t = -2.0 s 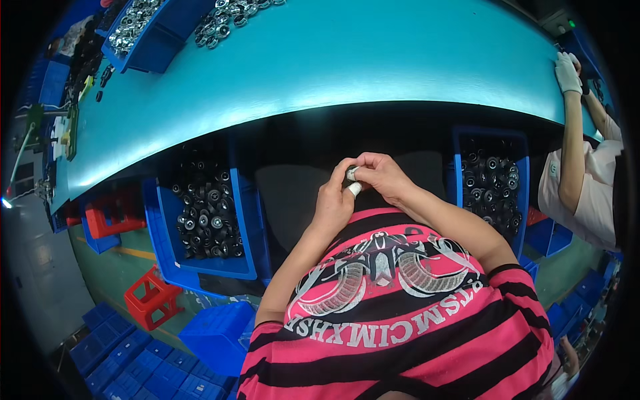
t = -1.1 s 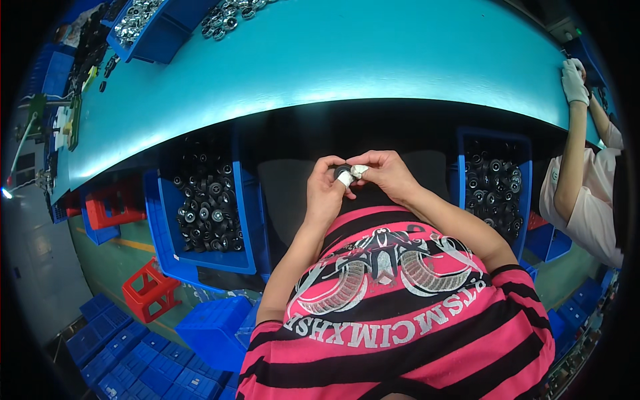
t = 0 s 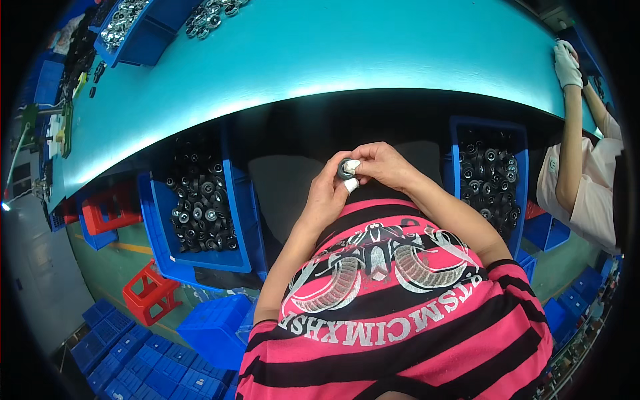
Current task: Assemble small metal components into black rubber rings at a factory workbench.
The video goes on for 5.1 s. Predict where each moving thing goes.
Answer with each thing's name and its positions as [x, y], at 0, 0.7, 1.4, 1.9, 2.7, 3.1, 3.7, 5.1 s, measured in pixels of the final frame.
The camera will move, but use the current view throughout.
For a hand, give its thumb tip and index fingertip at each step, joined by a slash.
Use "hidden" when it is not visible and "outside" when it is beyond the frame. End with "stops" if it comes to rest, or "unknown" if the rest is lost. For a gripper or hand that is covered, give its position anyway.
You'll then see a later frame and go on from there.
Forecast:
left hand: [349, 181]/[351, 154] [347, 180]/[339, 151] [343, 179]/[338, 151] [195, 197]/[177, 194] [182, 179]/[174, 174] [174, 186]/[167, 175] [179, 189]/[176, 177] [229, 140]/[200, 134]
right hand: [350, 167]/[346, 166] [345, 161]/[340, 163] [349, 151]/[343, 165] [357, 163]/[349, 165] [363, 177]/[360, 172] [358, 178]/[355, 173] [357, 176]/[354, 172] [352, 178]/[348, 174]

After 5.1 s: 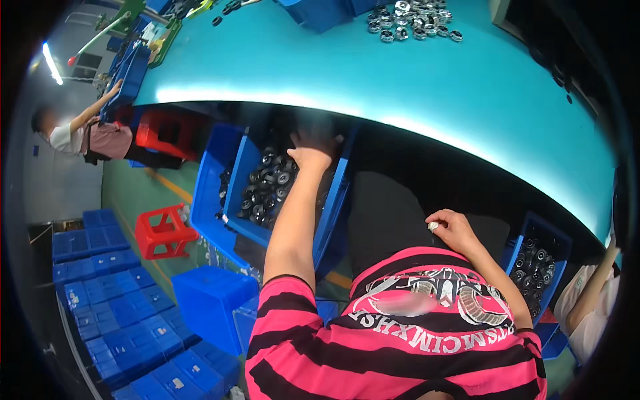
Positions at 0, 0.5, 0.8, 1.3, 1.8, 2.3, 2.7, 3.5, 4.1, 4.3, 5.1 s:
black rubber ring: hidden hidden hidden hidden [495, 26] [472, 60] [430, 177] [413, 188] [421, 197] [427, 200] [432, 200]
small chrome hub: hidden hidden hidden hidden hidden hidden hidden [467, 173] [447, 205] [446, 202] [435, 205]
left hand: [338, 141]/[311, 121] [317, 164]/[309, 143] [304, 203]/[295, 181] [408, 219]/[427, 206] [421, 230]/[441, 217] [433, 208]/[441, 182] [413, 174]/[429, 149] [387, 177]/[413, 181] [399, 187]/[417, 192] [404, 189]/[423, 193] [433, 204]/[436, 189]
right hand: [434, 228]/[431, 223] [443, 229]/[440, 222] [550, 101]/[554, 80] [516, 66]/[517, 49] [489, 38]/[483, 17] [475, 87]/[469, 36] [458, 86]/[451, 56] [466, 185]/[465, 163] [445, 218]/[449, 198] [445, 216]/[451, 203] [441, 217]/[446, 208]

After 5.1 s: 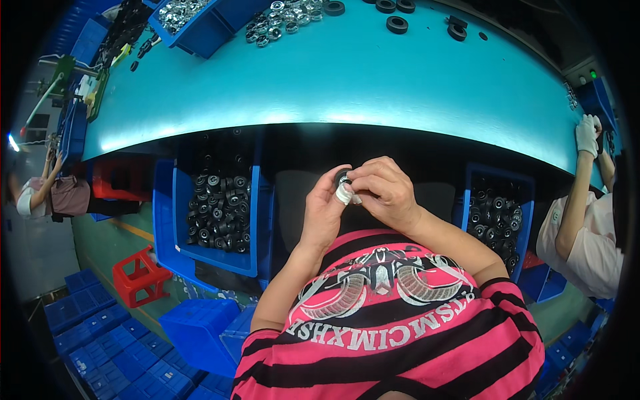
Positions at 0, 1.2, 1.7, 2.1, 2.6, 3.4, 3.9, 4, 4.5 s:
black rubber ring: [342, 179] [351, 182] [359, 186] [370, 180] [362, 182] [368, 186] [369, 189] [369, 187] [364, 186]
small chrome hub: [346, 183] [352, 185] [360, 186] [370, 181] [362, 182] [369, 186] [370, 188] [370, 188] [364, 186]
left hand: [343, 183]/[347, 167] [350, 183]/[353, 163] [354, 197]/[358, 170] [377, 188]/[380, 168] [366, 193]/[368, 172] [370, 200]/[369, 175] [365, 199]/[370, 178] [367, 198]/[370, 177] [375, 195]/[363, 177]
right hand: [357, 193]/[356, 183] [359, 188]/[354, 178] [360, 184]/[356, 182] [370, 179]/[369, 177] [360, 181]/[355, 183] [376, 185]/[367, 184] [371, 187]/[364, 186] [373, 186]/[364, 183] [376, 186]/[365, 181]

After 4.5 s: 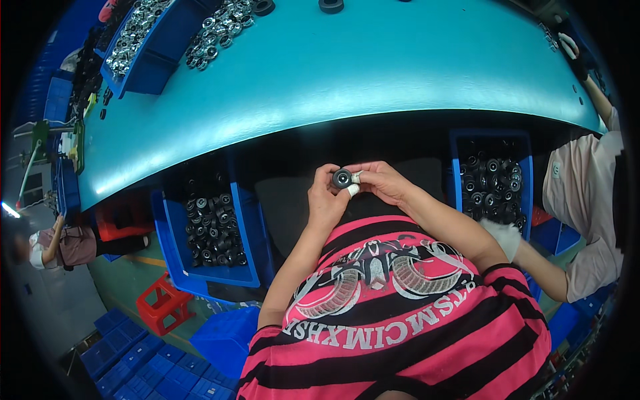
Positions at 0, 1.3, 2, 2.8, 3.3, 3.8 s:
black rubber ring: [342, 178] [331, 186] hidden hidden hidden hidden
black rubber ring: [331, 5] [331, 5] [331, 5] [274, 186] [286, 195] [301, 189]
small chrome hub: [342, 178] [332, 188] hidden hidden hidden hidden
left hand: [354, 186]/[339, 170] [309, 183]/[340, 186] [206, 209]/[183, 202] [261, 178]/[282, 159] [264, 191]/[285, 171] [285, 191]/[300, 165]
right hand: [354, 176]/[343, 172] [337, 192]/[326, 179] [370, 99]/[359, 86] [284, 177]/[261, 156] [230, 59]/[215, 52] [334, 170]/[319, 148]

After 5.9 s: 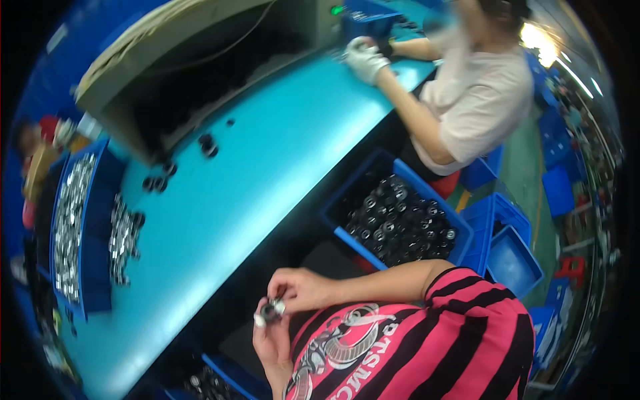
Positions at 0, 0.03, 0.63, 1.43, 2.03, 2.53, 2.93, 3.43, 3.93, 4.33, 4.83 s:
black rubber ring: [269, 312] [267, 313] [250, 326] [252, 328] [245, 337] [248, 330] [249, 325] [257, 325] [238, 344] hidden hidden
black rubber ring: [138, 219] [138, 219] [138, 219] [138, 219] [138, 219] [138, 219] [138, 219] [138, 219] [138, 219] [138, 219] [148, 230]
small chrome hub: [277, 305] [276, 306] [275, 308] [276, 312] [266, 321] [267, 316] [267, 310] [275, 311] [259, 327] hidden hidden
left hand: [256, 317]/[264, 302] [256, 318]/[264, 303] [260, 317]/[269, 298] [275, 315]/[269, 299] [267, 319]/[262, 310] [267, 314]/[263, 303] [275, 314]/[258, 300] [285, 316]/[267, 303] [272, 328]/[251, 320] outside [245, 336]/[232, 328]
right hand: [278, 308]/[273, 299] [278, 309]/[273, 299] [282, 313]/[270, 299] [280, 307]/[275, 305] [280, 319]/[266, 315] [279, 313]/[265, 310] [276, 307]/[265, 306] [276, 307]/[277, 312] [278, 309]/[277, 312] [214, 260]/[206, 259] [156, 239]/[149, 224]

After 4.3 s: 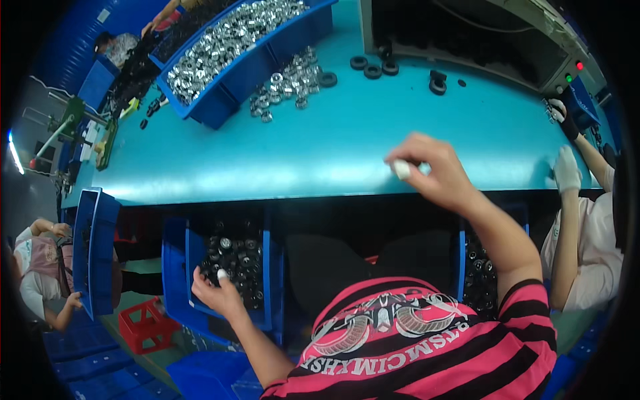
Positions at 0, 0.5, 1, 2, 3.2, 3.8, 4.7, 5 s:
black rubber ring: [328, 79] [334, 94] [318, 224] [340, 240] [366, 240] [361, 245] [359, 244] [364, 242]
small chrome hub: hidden hidden hidden [397, 163] [375, 242] [364, 245] [358, 244] [365, 242]
left hand: [217, 275]/[200, 268] [335, 246]/[333, 231] [302, 227]/[313, 204] [350, 248]/[335, 224] [368, 254]/[364, 224] [367, 245]/[365, 225] [360, 241]/[363, 231] [369, 250]/[367, 224]
right hand: [400, 169]/[391, 162] [334, 107]/[336, 91] [308, 134]/[303, 117] [397, 171]/[391, 159] [381, 247]/[376, 235] [374, 247]/[362, 235] [370, 253]/[363, 238] [373, 246]/[364, 234]

